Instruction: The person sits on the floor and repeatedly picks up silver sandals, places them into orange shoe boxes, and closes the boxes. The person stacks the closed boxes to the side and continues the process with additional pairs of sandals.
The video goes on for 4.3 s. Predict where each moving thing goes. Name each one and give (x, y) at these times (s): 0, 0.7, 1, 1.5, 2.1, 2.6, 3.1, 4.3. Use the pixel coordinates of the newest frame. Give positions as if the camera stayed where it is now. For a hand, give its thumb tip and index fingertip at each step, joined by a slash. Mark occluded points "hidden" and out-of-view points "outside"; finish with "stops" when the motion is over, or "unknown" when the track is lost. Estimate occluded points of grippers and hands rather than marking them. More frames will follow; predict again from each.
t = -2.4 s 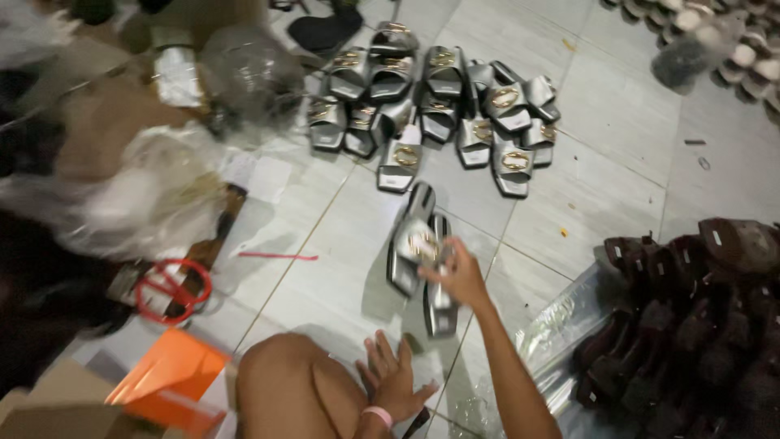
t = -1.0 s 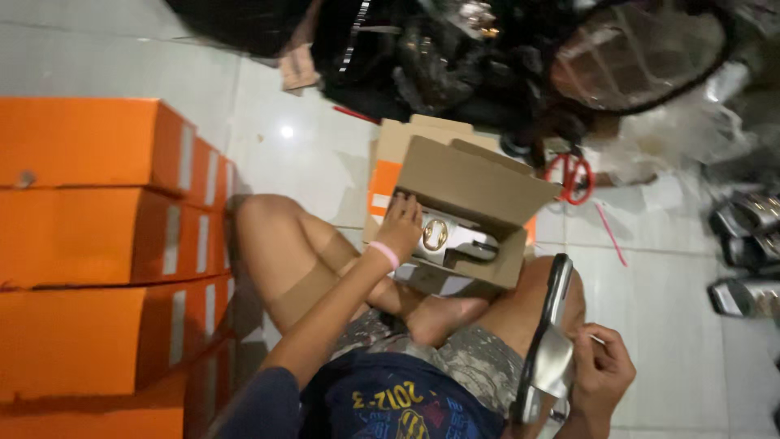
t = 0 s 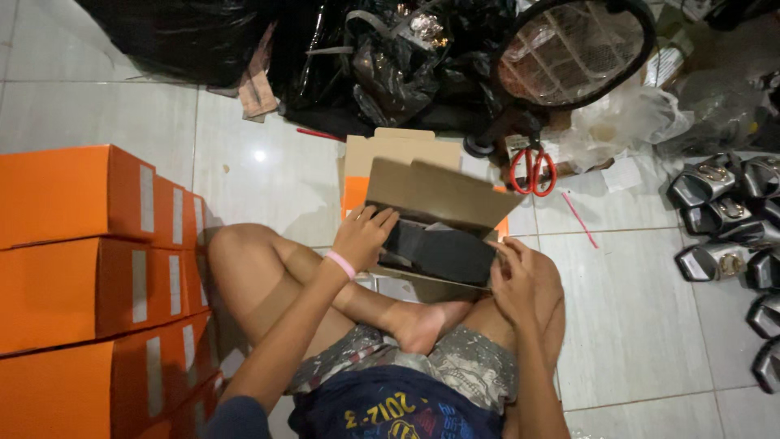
silver sandal with gold buckle: (439, 251) (433, 234) (433, 234) (433, 234) (433, 234) hidden hidden hidden
left hand: (380, 249)/(395, 212) (361, 242)/(345, 205) (373, 246)/(375, 207) (391, 263)/(380, 215) (396, 248)/(381, 213) (386, 242)/(351, 203) (398, 264)/(406, 254) (417, 271)/(416, 262)
right hand: (496, 262)/(494, 244) (487, 271)/(498, 236) (480, 267)/(492, 219) (466, 266)/(485, 222) (435, 185)/(471, 130) (446, 251)/(441, 212) (447, 280)/(437, 245) (437, 276)/(441, 257)

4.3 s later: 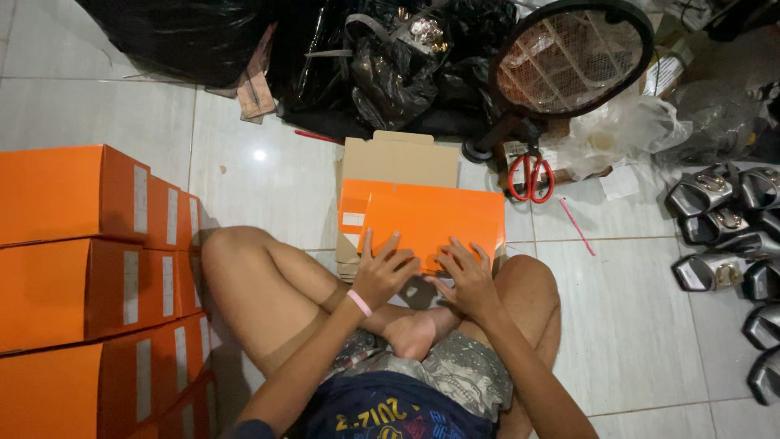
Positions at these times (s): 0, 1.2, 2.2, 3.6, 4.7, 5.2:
orange shoe box: (429, 232) (336, 228) (82, 402) stops
orange shoe box: (414, 185) (414, 185) (414, 185) (412, 234) (423, 235) (425, 236)
left hand: (415, 272)/(414, 262) (334, 312)/(262, 287) outside (347, 236)/(322, 196) (384, 230)/(389, 203) (401, 230)/(387, 217)
right hand: (435, 278)/(440, 259) (347, 327)/(353, 241) (358, 276)/(347, 256) (441, 272)/(456, 263) (459, 247)/(459, 237) (454, 233)/(479, 206)

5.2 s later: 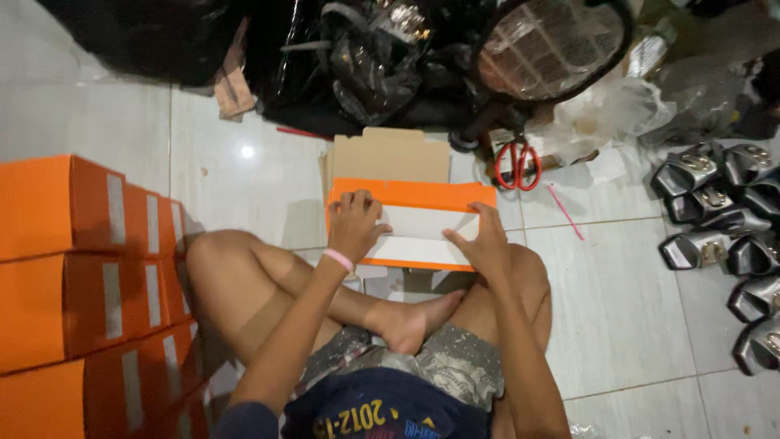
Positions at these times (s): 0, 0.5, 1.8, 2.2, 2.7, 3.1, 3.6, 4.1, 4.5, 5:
orange shoe box: (417, 235) (408, 226) (493, 198) stops
silver sandal with gold buckle: hidden hidden (759, 230) (732, 231) (631, 254) (618, 255) stops
silver sandal with gold buckle: hidden hidden outside outside outside outside outside outside (689, 253) (534, 265)
silver sandal with gold buckle: (702, 249) (702, 249) (702, 249) (702, 249) (702, 249) (714, 267) (702, 253) (689, 255) (678, 294) (567, 279)
left hand: (392, 230)/(376, 218) (343, 179)/(348, 174) (557, 323)/(557, 304) (555, 305)/(548, 308) (530, 330)/(528, 313) (526, 329)/(526, 315) (518, 324)/(512, 314) (519, 322)/(515, 313) (567, 313)/(559, 301) (490, 314)/(487, 284)
right hand: (447, 232)/(472, 202) (465, 264)/(484, 258) (732, 216)/outside (731, 227)/(774, 228) (602, 270)/(621, 237) (688, 260)/(720, 259) (707, 231)/(726, 228) (687, 217)/(729, 222) (651, 279)/(691, 282) (493, 318)/(532, 312)

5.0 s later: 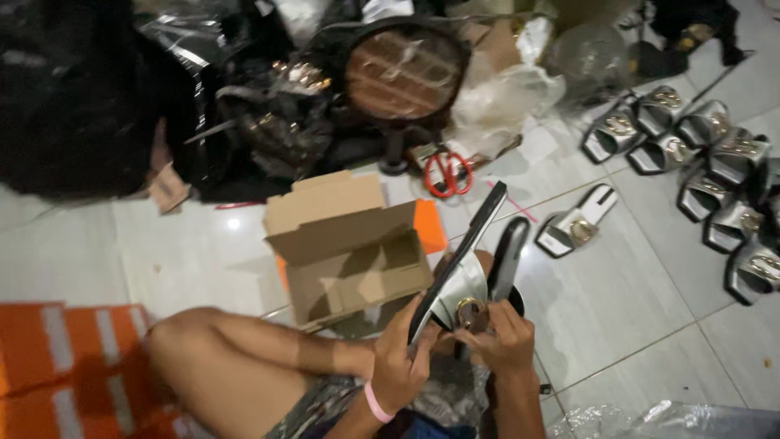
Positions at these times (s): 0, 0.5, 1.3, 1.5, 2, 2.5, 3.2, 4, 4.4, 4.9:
silver sandal with gold buckle: (457, 268) (354, 271) (322, 298) (322, 298) hidden hidden hidden hidden hidden hidden
silver sandal with gold buckle: (507, 268) (498, 361) (425, 354) (407, 306) (361, 273) (371, 273) (374, 267) (355, 271) stops
left hand: (431, 329)/(421, 300) (313, 281)/(313, 261) (365, 341)/(385, 306) (360, 348)/(370, 294) (337, 302)/(342, 261) (341, 280)/(351, 250) (326, 295)/(331, 263) (313, 302)/(309, 266) (331, 306)/(309, 260) (333, 298)/(305, 258)
right hand: (449, 328)/(485, 310) (550, 327)/(541, 313) (448, 279)/(429, 286) (455, 276)/(433, 269) (424, 259)/(427, 243) (411, 270)/(416, 245) (413, 272)/(409, 253) (413, 284)/(409, 243) (406, 282)/(412, 241) (399, 292)/(378, 281)

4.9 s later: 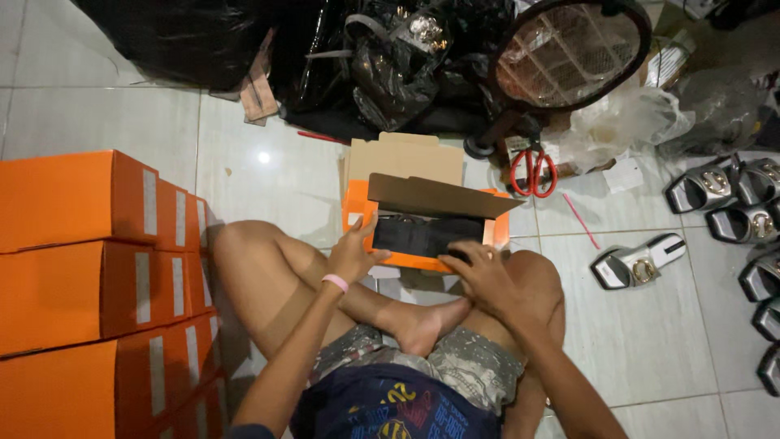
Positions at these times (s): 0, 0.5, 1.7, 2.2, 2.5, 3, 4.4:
left hand: (389, 256)/(375, 209) (390, 256)/(376, 209) (384, 261)/(374, 230) (398, 268)/(407, 260) (394, 262)/(407, 254) (391, 266)/(405, 255) (414, 272)/(413, 264)
right hand: (457, 271)/(442, 254) (430, 272)/(428, 262) (454, 275)/(438, 245) (455, 279)/(440, 250) (463, 277)/(441, 250) (466, 276)/(440, 251) (436, 278)/(435, 266)

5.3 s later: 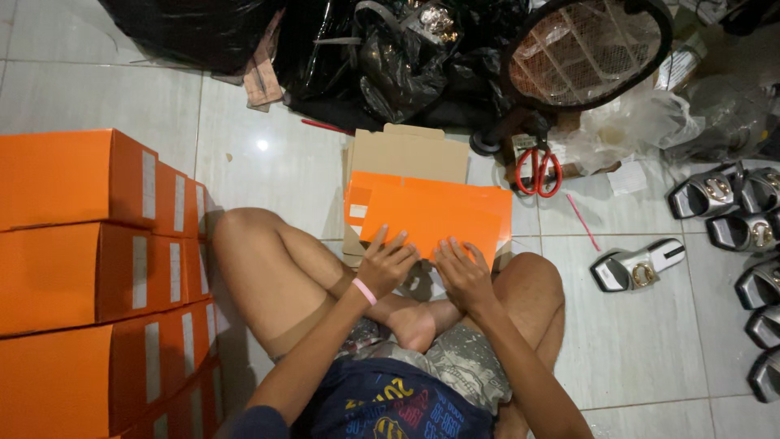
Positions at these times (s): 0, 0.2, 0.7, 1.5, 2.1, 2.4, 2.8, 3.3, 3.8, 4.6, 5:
orange shoe box: (433, 227) (432, 224) (360, 196) outside (23, 158) stops
orange shoe box: (420, 182) (420, 182) (420, 182) (420, 182) (420, 182) (426, 210) (416, 190) (444, 241) (444, 234) (456, 233) (454, 231)
left hand: (411, 260)/(416, 253) (408, 260)/(409, 253) (353, 211)/(316, 207) outside (246, 167)/(191, 134) (377, 253)/(404, 248) (413, 250)/(402, 232) (364, 195)/(352, 192) (405, 237)/(398, 176) (403, 224)/(408, 189) (415, 221)/(425, 214)
right hand: (437, 265)/(438, 250) (429, 262)/(435, 237) (357, 249)/(352, 177) (434, 218)/(433, 203) (430, 240)/(428, 226) (427, 306)/(425, 288) (439, 285)/(449, 255) (445, 261)/(457, 267) (449, 261)/(454, 262) (471, 247)/(477, 239) (521, 239)/(542, 226)

